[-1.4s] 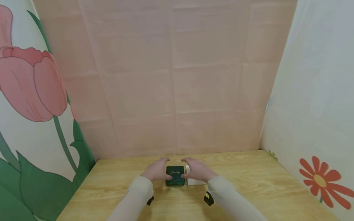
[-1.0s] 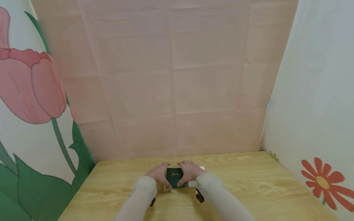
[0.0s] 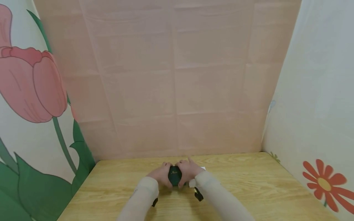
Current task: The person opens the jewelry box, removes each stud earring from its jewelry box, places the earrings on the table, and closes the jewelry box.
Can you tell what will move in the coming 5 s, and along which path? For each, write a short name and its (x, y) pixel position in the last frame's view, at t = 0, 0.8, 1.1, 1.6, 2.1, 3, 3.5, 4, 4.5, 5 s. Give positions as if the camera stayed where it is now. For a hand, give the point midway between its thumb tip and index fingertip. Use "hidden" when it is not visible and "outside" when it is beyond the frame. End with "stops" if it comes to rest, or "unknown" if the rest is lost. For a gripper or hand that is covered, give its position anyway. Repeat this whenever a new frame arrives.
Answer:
dark green jewelry box lid with gold lettering: (175, 173) (183, 160) (185, 162) (184, 163) (185, 166) (185, 166) (185, 164) (197, 154) (209, 149) (217, 153)
left hand: (180, 177) (183, 160) (185, 165) (187, 168) (189, 170) (190, 169) (191, 170) (191, 172) stops
right hand: (183, 176) (189, 162) (191, 164) (191, 165) (185, 169) (184, 172) (183, 170) (195, 157) (207, 150) (217, 152)

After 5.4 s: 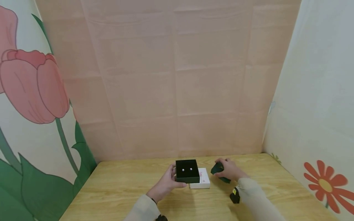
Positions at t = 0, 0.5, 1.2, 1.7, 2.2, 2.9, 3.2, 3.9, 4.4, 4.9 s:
dark green jewelry box lid with gold lettering: (219, 169) (221, 178) (224, 179) stops
dark green jewelry box base with black insert: (188, 171) (187, 171) (185, 170) (181, 169) (177, 182) (176, 188) (175, 188) stops
pearl stud earring: (191, 169) (191, 169) (189, 168) (185, 167) (180, 181) (180, 187) stops
pearl stud earring: (183, 170) (183, 170) (181, 169) (177, 168) (174, 180) (172, 186) (172, 186) stops
left hand: (191, 174) (191, 174) (189, 174) (184, 172) (178, 183) (177, 187) (176, 187) (174, 190) stops
right hand: (221, 169) (222, 177) (220, 166) (217, 162) (216, 165) (215, 166) (215, 166) (215, 167) (211, 168) (195, 173)

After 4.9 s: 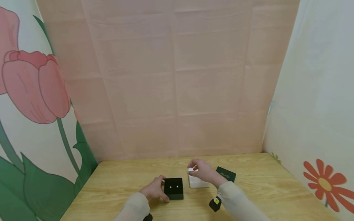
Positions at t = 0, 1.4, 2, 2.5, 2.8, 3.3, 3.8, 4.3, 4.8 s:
pearl stud earring: (178, 187) hidden (178, 187) (178, 187) (177, 186) (178, 185) (177, 180) (181, 175) (185, 185)
right hand: (195, 172) (182, 187) (184, 188) (184, 188) (184, 188) (184, 186) (183, 181) (187, 176) (191, 186)

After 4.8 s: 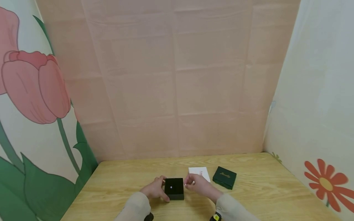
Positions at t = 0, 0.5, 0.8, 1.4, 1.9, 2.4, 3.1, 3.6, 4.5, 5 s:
pearl stud earring: (185, 185) (187, 193) (187, 195) stops
right hand: (192, 186) (194, 195) (194, 197) (194, 198) (194, 198) (194, 198) (192, 186) (182, 176) (176, 187) (177, 189)

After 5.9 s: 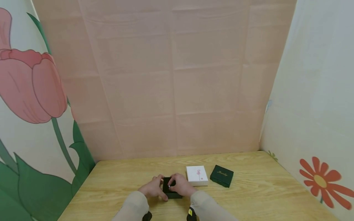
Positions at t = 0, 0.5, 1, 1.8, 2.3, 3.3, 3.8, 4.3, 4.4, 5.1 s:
pearl stud earring: (169, 186) (169, 185) (169, 183) (176, 172) (185, 180) (188, 194) stops
right hand: (175, 188) (176, 188) (175, 185) (181, 174) (190, 182) (195, 197) stops

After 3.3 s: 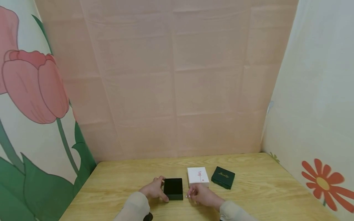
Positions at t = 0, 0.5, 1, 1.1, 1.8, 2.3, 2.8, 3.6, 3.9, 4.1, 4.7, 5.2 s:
dark green jewelry box base with black insert: (173, 189) (173, 189) (173, 189) (173, 189) (173, 189) (173, 189) (173, 189) (173, 189) (172, 188) (171, 183) (179, 169) (179, 170)
left hand: (174, 190) (174, 190) (174, 190) (174, 190) (174, 190) (174, 191) (174, 191) (174, 190) (173, 189) (172, 184) (179, 169) (179, 170)

